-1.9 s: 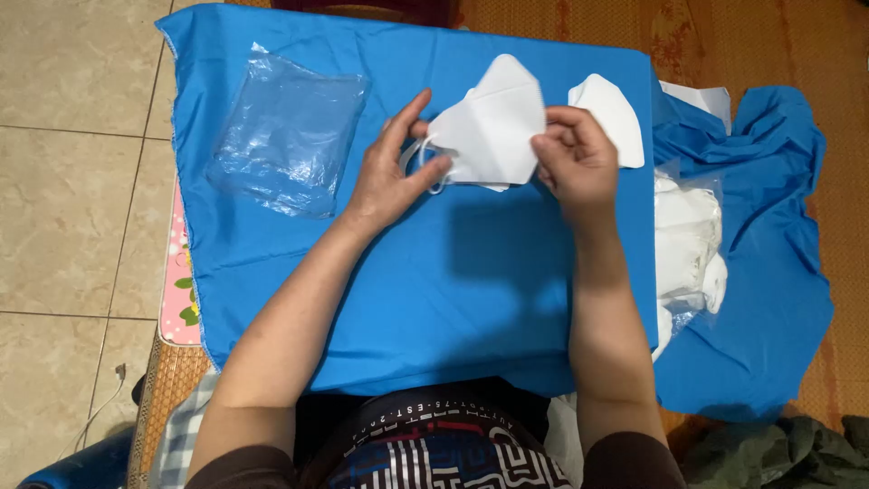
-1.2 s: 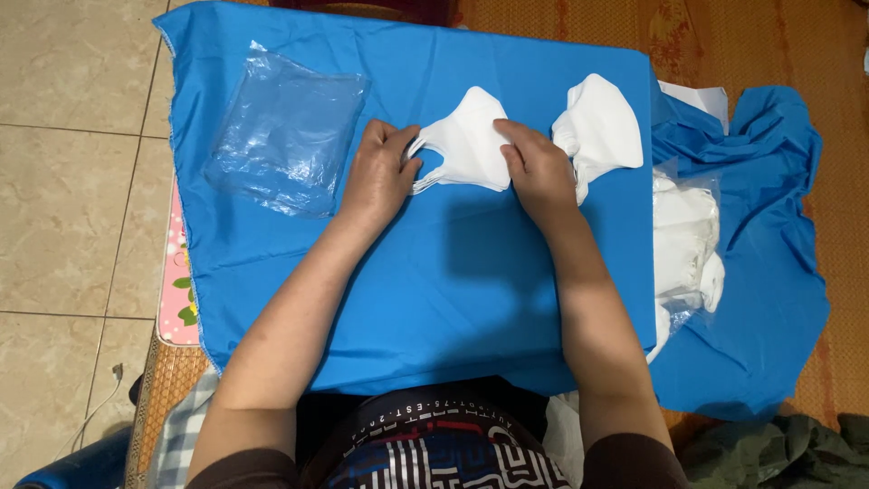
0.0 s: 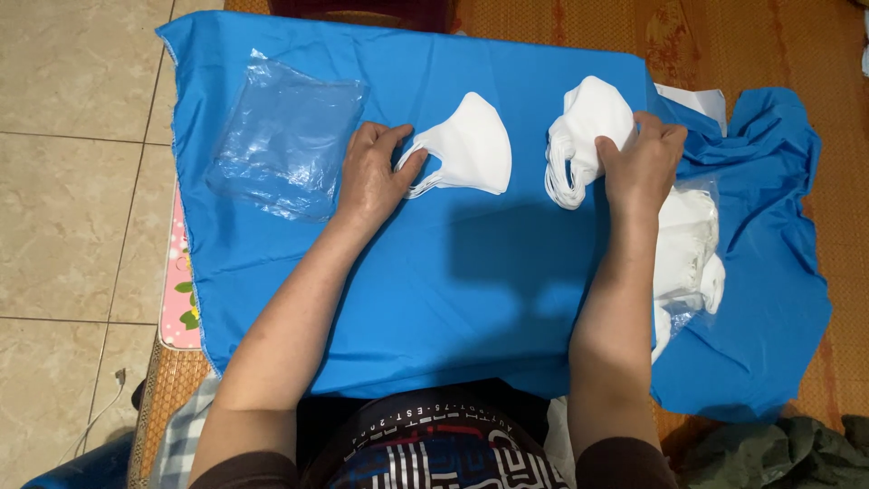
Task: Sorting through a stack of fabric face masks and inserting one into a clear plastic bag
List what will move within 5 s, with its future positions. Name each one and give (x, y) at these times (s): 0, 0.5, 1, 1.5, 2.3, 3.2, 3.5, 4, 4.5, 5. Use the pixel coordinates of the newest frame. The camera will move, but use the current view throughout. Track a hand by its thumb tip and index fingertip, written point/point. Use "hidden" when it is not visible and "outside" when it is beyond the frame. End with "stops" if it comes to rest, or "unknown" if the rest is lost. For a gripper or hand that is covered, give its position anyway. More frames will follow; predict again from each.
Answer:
white fabric face mask: (596, 124) (574, 108) (486, 120) (470, 142) (473, 143) (473, 143) (473, 143) hidden hidden hidden
white fabric face mask: hidden hidden (598, 126) (598, 126) (598, 126) (594, 126) (603, 109) (495, 119) (471, 137) (467, 141)
left hand: (423, 153)/(408, 130) (434, 147)/(408, 99) (417, 139)/(412, 97) (411, 157)/(415, 129) (425, 152)/(410, 129) (423, 150)/(409, 131) (421, 148)/(407, 129) (443, 156)/(425, 97) (417, 155)/(419, 126) (407, 161)/(414, 139)
right hand: (603, 141)/(640, 119) (613, 113)/(620, 107) (527, 132)/(539, 94) (508, 149)/(503, 123) (612, 132)/(641, 106) (629, 134)/(638, 135) (646, 116)/(653, 117) (538, 135)/(548, 115) (511, 146)/(505, 122) (507, 155)/(491, 143)

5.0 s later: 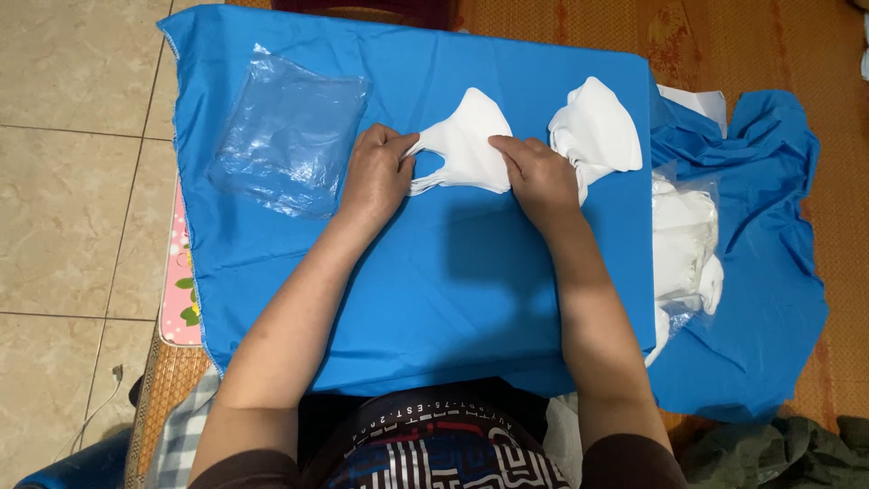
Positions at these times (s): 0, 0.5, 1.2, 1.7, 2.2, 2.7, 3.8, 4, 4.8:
white fabric face mask: (599, 128) (599, 128) (597, 122) (597, 121) (561, 102) (482, 127) (475, 141) stops
left hand: (409, 158)/(416, 137) (425, 152)/(409, 122) (424, 150)/(410, 124) (423, 151)/(412, 125) (447, 151)/(427, 98) (421, 142)/(414, 97) (421, 160)/(415, 127) (429, 157)/(414, 126) (427, 153)/(415, 127)
right hand: (509, 154)/(494, 142) (611, 135)/(648, 104) (600, 147)/(637, 130) (605, 143)/(635, 128) (591, 124)/(590, 119) (521, 148)/(535, 98) (578, 128)/(583, 106) (612, 143)/(652, 118) (612, 148)/(641, 117)

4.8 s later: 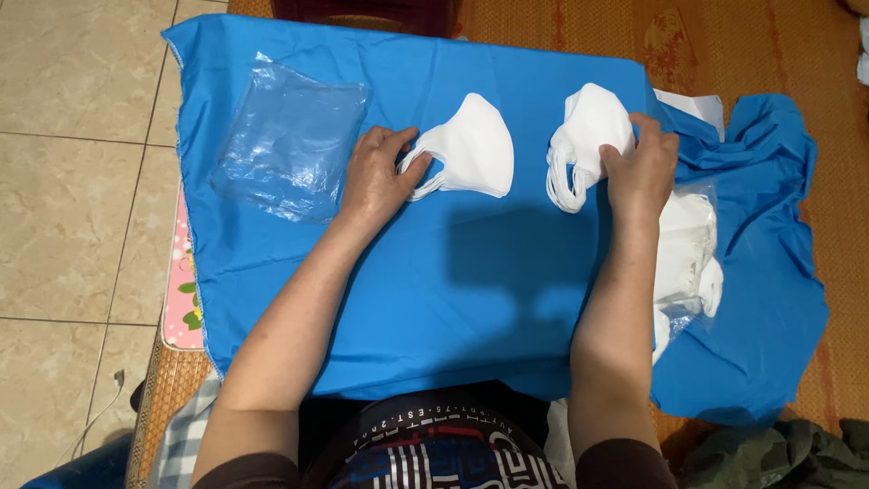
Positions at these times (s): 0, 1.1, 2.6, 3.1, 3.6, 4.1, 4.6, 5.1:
white fabric face mask: (595, 129) (510, 123) (475, 144) (475, 144) (475, 144) hidden hidden hidden
white fabric face mask: hidden (599, 123) (599, 123) (593, 131) (565, 113) (484, 121) (473, 141) (472, 143)
left hand: (427, 158)/(415, 132) (453, 175)/(428, 97) (430, 158)/(412, 131) (429, 154)/(413, 131) (438, 150)/(416, 106) (421, 136)/(410, 95) (418, 167)/(420, 132) (418, 165)/(416, 136)
right hand: (610, 151)/(638, 121) (551, 138)/(558, 130) (604, 150)/(644, 123) (602, 153)/(636, 129) (602, 126)/(610, 116) (522, 144)/(535, 102) (512, 155)/(507, 129) (511, 157)/(499, 144)

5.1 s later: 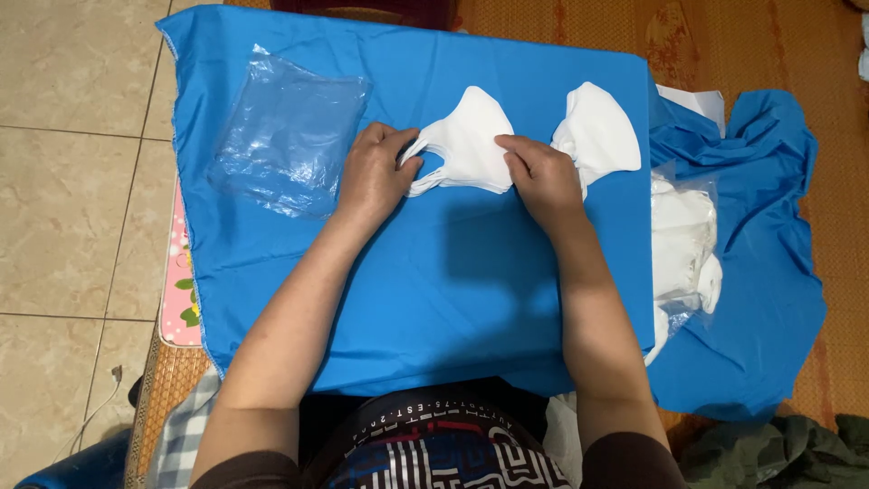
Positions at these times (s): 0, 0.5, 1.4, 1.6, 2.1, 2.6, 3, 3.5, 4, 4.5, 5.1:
white fabric face mask: (599, 130) (599, 130) (593, 127) (592, 126) (538, 120) (480, 125) (474, 138) stops
white fabric face mask: hidden hidden hidden hidden hidden (598, 130) (598, 130) (598, 130) (598, 130) (595, 129) (608, 96)
left hand: (417, 161)/(414, 131) (429, 148)/(409, 121) (426, 147)/(409, 121) (427, 149)/(411, 121) (450, 164)/(434, 97) (411, 138)/(409, 103) (417, 155)/(421, 124) (410, 159)/(419, 135) (424, 160)/(415, 127) (424, 136)/(411, 123) (426, 131)/(410, 111)
right hand: (510, 153)/(498, 139) (610, 142)/(646, 115) (606, 147)/(633, 114) (624, 140)/(633, 133) (577, 129)/(582, 118) (523, 140)/(533, 105) (512, 152)/(503, 127) (512, 152)/(497, 137) (608, 135)/(622, 106) (606, 150)/(638, 124) (642, 115)/(644, 108)

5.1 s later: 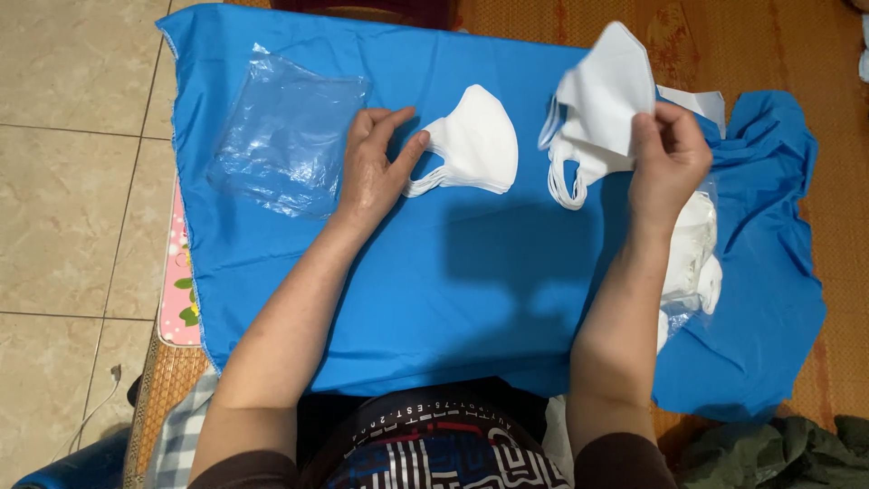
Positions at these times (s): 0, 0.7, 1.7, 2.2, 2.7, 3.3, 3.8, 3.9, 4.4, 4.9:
white fabric face mask: (608, 95) (488, 120) (479, 139) (479, 139) (479, 139) hidden hidden hidden hidden hidden
white fabric face mask: hidden (601, 128) (601, 128) (601, 128) (602, 121) (491, 121) (485, 126) (480, 132) stops
left hand: (425, 131)/(409, 110) (414, 139)/(413, 102) (416, 161)/(412, 124) (421, 144)/(410, 118) (417, 140)/(410, 118) (438, 156)/(425, 97) (420, 147)/(422, 117) (419, 150)/(423, 121) (410, 160)/(416, 133) (425, 151)/(408, 120)
right hand: (642, 114)/(644, 107) (531, 137)/(538, 101) (546, 135)/(545, 111) (603, 148)/(636, 128) (639, 126)/(643, 124) (533, 140)/(542, 105) (528, 141)/(531, 110) (522, 145)/(522, 114) (512, 153)/(500, 138) (613, 140)/(635, 111)

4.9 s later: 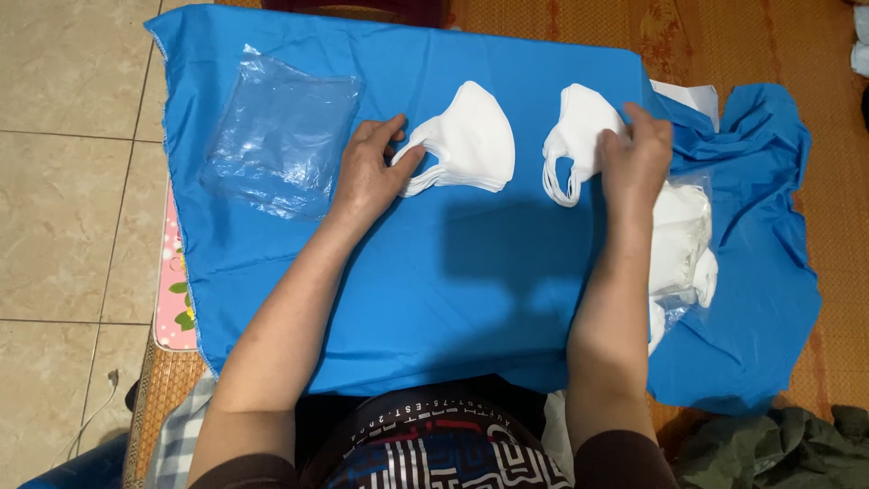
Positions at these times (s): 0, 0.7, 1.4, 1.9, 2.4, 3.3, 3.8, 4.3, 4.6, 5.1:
white fabric face mask: (587, 129) (587, 127) (522, 117) (479, 124) (466, 137) (468, 130) (468, 130) (468, 130) (468, 130) hidden
white fabric face mask: hidden hidden (591, 123) (591, 123) (591, 123) (591, 123) (588, 130) (582, 112) (504, 120) (487, 110)
left hand: (419, 149)/(402, 119) (415, 144)/(402, 118) (443, 172)/(420, 92) (413, 143)/(412, 109) (410, 156)/(410, 128) (421, 150)/(403, 124) (419, 148)/(402, 123) (419, 146)/(402, 116) (439, 163)/(425, 96) (412, 135)/(404, 95)
right hand: (608, 135)/(628, 107) (626, 135)/(630, 132) (559, 130)/(568, 122) (521, 136)/(525, 107) (507, 147)/(494, 131) (602, 140)/(641, 125) (607, 144)/(627, 129) (628, 114)/(633, 106) (557, 135)/(554, 120) (533, 131)/(543, 97)

